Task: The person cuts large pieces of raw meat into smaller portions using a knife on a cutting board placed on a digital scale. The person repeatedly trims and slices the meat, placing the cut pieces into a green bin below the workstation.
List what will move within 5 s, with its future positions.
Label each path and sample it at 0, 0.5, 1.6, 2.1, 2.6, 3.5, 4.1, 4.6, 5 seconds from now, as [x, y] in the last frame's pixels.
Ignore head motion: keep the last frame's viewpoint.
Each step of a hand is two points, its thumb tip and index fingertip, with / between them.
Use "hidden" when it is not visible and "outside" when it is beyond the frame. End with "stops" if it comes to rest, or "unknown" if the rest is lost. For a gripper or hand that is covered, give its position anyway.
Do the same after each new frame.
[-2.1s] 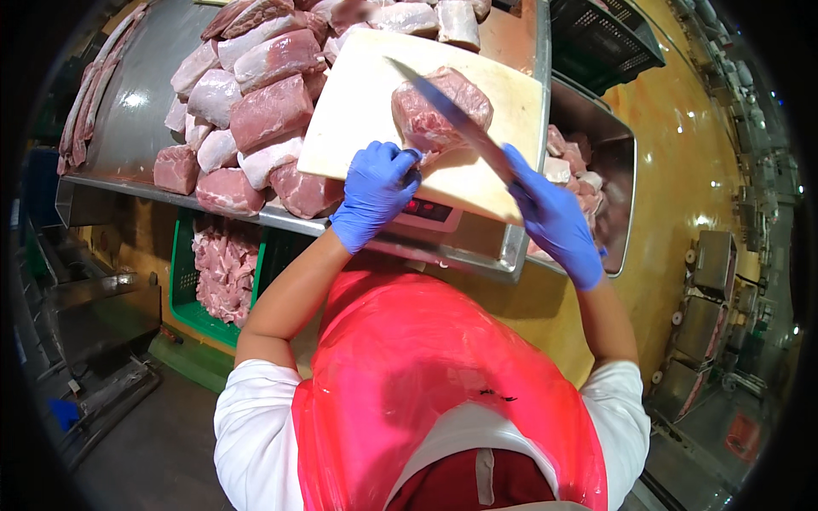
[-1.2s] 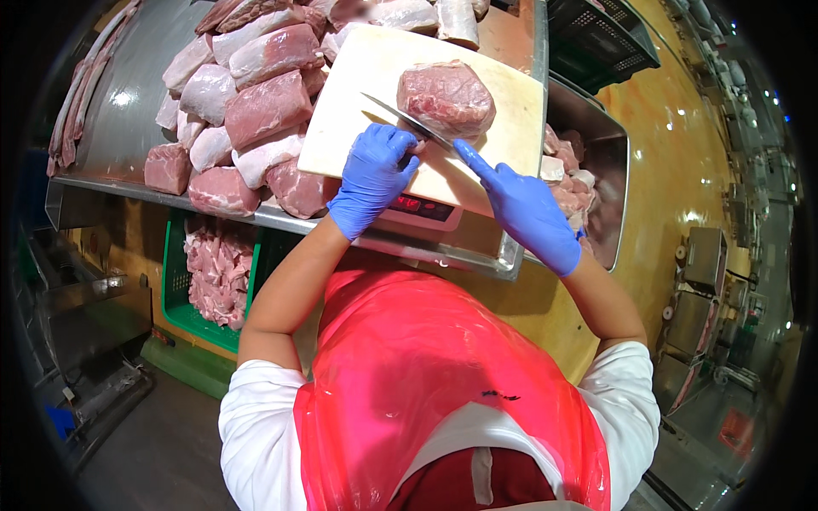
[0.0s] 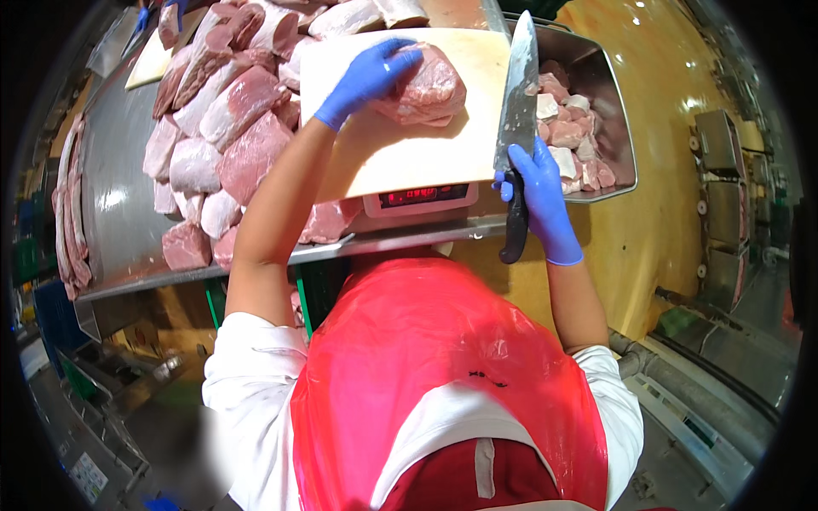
large black-handled knife: [516, 134] [505, 103] [529, 136] [532, 136] [478, 154] [534, 120] [500, 83] [441, 152] [474, 198]
rounded pork chunk: [419, 86] [447, 94] [400, 107] [380, 101] [379, 105] hidden hidden hidden hidden
long pork loin piece: [254, 157] [254, 157] [254, 157] [254, 157] [254, 157] [271, 166] [397, 120] [422, 94] [422, 94]
left hand: [415, 54]/[410, 41] [446, 116]/[449, 79] [407, 88]/[422, 61] [419, 157]/[424, 147] [345, 117]/[320, 102] [254, 148]/[270, 138] [376, 142]/[360, 104] [370, 174]/[367, 152] [359, 172]/[350, 158]
right hand: [512, 142]/[507, 138] [496, 110]/[496, 97] [542, 151]/[521, 115] [532, 148]/[534, 115] [478, 154]/[471, 153] [536, 120]/[532, 123] [487, 97]/[483, 95] [473, 178]/[466, 152] [511, 226]/[492, 180]

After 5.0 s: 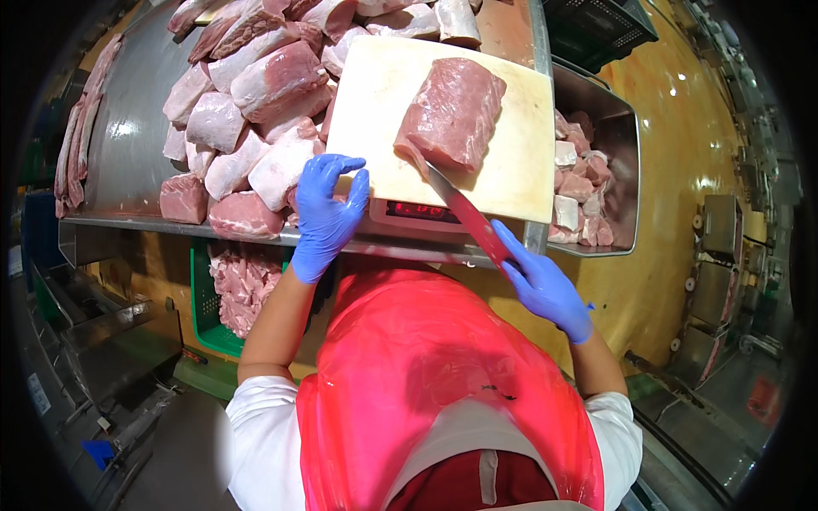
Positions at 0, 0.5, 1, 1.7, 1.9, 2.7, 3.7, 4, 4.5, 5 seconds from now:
large black-handled knife: [478, 227] [422, 161] [444, 112] [443, 194] [455, 158] [507, 180] [427, 145] [475, 206] [532, 234] [500, 142]
long pork loin piece: [451, 115] [451, 115] [451, 115] [451, 115] [451, 115] [451, 115] [451, 115] [451, 115] [451, 115] [419, 128]
thin pink pork strip: hidden hidden [374, 139] [352, 159] [222, 223] hidden hidden hidden hidden hidden
left hand: [372, 176]/[366, 160] [388, 157]/[380, 151] [243, 240]/[237, 237] [345, 165]/[351, 156] [240, 220]/[237, 203] [410, 186]/[417, 170] [412, 186]/[416, 171] [419, 198]/[422, 185] [259, 240]/[250, 228] [417, 121]/[407, 91]
right hand: [507, 262]/[499, 214] [458, 219]/[442, 155] [455, 134]/[455, 83] [470, 234]/[460, 179] [475, 191]/[473, 147] [502, 212]/[500, 197] [469, 213]/[457, 154] [508, 256]/[485, 201] [559, 263]/[554, 229] [500, 136]/[489, 140]

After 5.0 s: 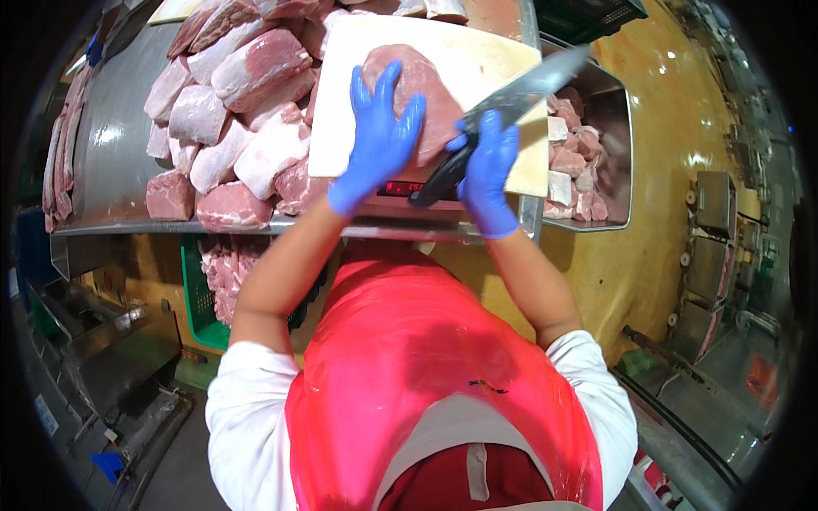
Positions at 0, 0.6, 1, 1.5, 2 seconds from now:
large black-handled knife: [495, 118] [418, 111] [510, 206] [446, 177] [472, 64]
long pork loin piece: [412, 105] [422, 87] stops
left hand: [409, 98]/[398, 68] [393, 134]/[394, 123] [382, 126]/[372, 116] [368, 133]/[352, 139] [240, 241]/[227, 221]
right hand: [495, 112]/[483, 116] [442, 150]/[435, 98] [532, 243]/[521, 183] [487, 228]/[460, 167] [469, 77]/[462, 49]

